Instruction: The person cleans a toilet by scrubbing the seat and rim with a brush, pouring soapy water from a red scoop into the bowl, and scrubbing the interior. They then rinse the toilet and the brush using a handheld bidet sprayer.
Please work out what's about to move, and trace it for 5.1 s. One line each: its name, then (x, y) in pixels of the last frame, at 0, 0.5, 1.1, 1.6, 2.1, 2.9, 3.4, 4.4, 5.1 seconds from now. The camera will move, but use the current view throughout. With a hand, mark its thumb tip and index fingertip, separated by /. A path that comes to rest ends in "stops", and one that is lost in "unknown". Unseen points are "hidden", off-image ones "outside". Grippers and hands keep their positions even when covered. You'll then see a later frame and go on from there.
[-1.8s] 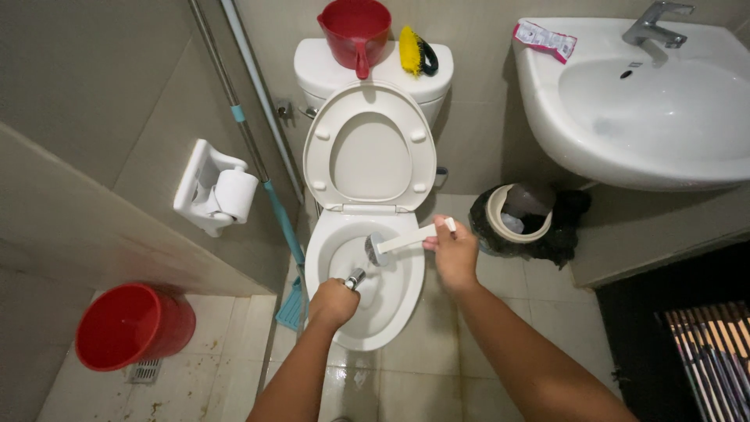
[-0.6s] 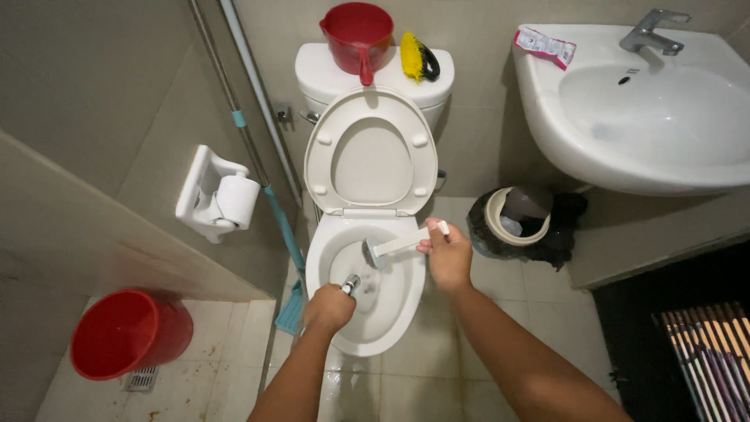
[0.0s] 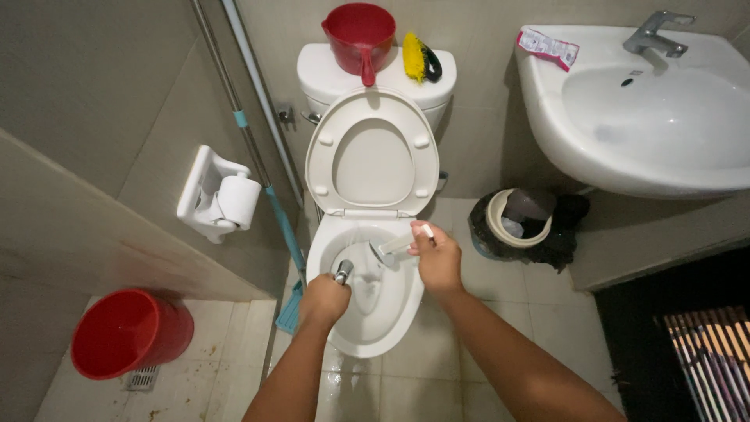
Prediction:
white toilet brush: (401, 245) (402, 244) (404, 247) (405, 248) (405, 250) (409, 249) (408, 237) (436, 197) (463, 139)
chrome handheld bidet sprayer: (342, 273) (362, 261) (341, 264) (345, 262) (345, 253) (347, 259) (352, 252) (364, 209) (430, 159)
left hand: (342, 287)/(339, 286) (358, 275)/(356, 274) (341, 280)/(338, 277) (346, 277)/(342, 277) (346, 265)/(341, 265) (346, 271)/(342, 270) (352, 264)/(348, 267) (371, 217)/(362, 221) (432, 175)/(423, 169)
right hand: (418, 228)/(412, 225) (417, 228)/(411, 225) (417, 229)/(411, 226) (417, 229)/(412, 227) (416, 229)/(411, 228) (422, 228)/(417, 227) (424, 218)/(418, 216) (457, 174)/(451, 177) (484, 128)/(480, 132)

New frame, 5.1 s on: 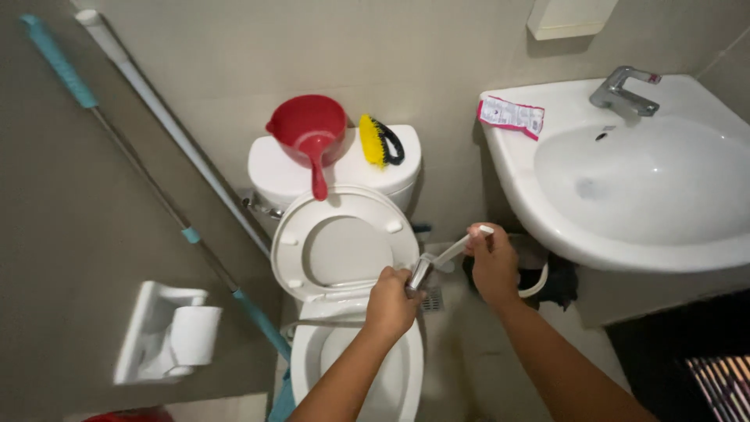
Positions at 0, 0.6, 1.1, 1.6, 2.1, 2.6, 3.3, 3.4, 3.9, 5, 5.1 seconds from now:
white toilet brush: (452, 250) (452, 217) (436, 213) (431, 219) (431, 206) stops
chrome handheld bidet sprayer: (418, 274) (437, 253) (428, 258) (430, 269) (417, 259) (377, 257) (385, 275) (397, 271) (436, 252) (450, 250) (443, 252)
left hand: (423, 295)/(413, 286) (438, 262)/(427, 249) (425, 271)/(417, 253) (427, 281)/(419, 263) (422, 269)/(408, 254) (386, 268)/(369, 264) (350, 326)/(345, 287) (345, 316)/(337, 283) (360, 300)/(351, 277) (290, 311)/(287, 289) (289, 311)/(287, 290)
right hand: (474, 231)/(470, 231) (461, 208)/(460, 208) (443, 203)/(444, 205) (440, 211)/(439, 210) (450, 228)/(450, 222) (373, 281)/(371, 273) (372, 296)/(372, 280) (385, 290)/(384, 278) (409, 268)/(416, 279) (425, 251)/(430, 267) (422, 255)/(426, 270)

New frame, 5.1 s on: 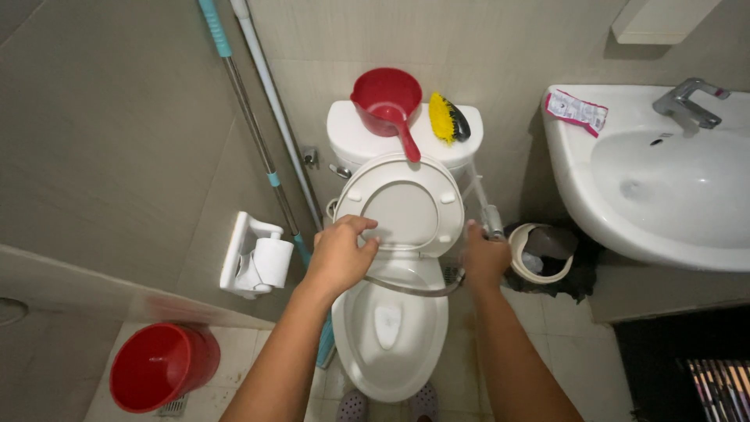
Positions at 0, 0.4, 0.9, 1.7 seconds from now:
chrome handheld bidet sprayer: (492, 223) (442, 234) (410, 230) (467, 235)
left hand: (377, 241)/(373, 226) (370, 245)/(367, 229) (349, 247)/(345, 231) (366, 249)/(350, 206)
right hand: (474, 222)/(474, 236) (425, 237)/(430, 252) (393, 236)/(402, 247) (447, 239)/(451, 252)

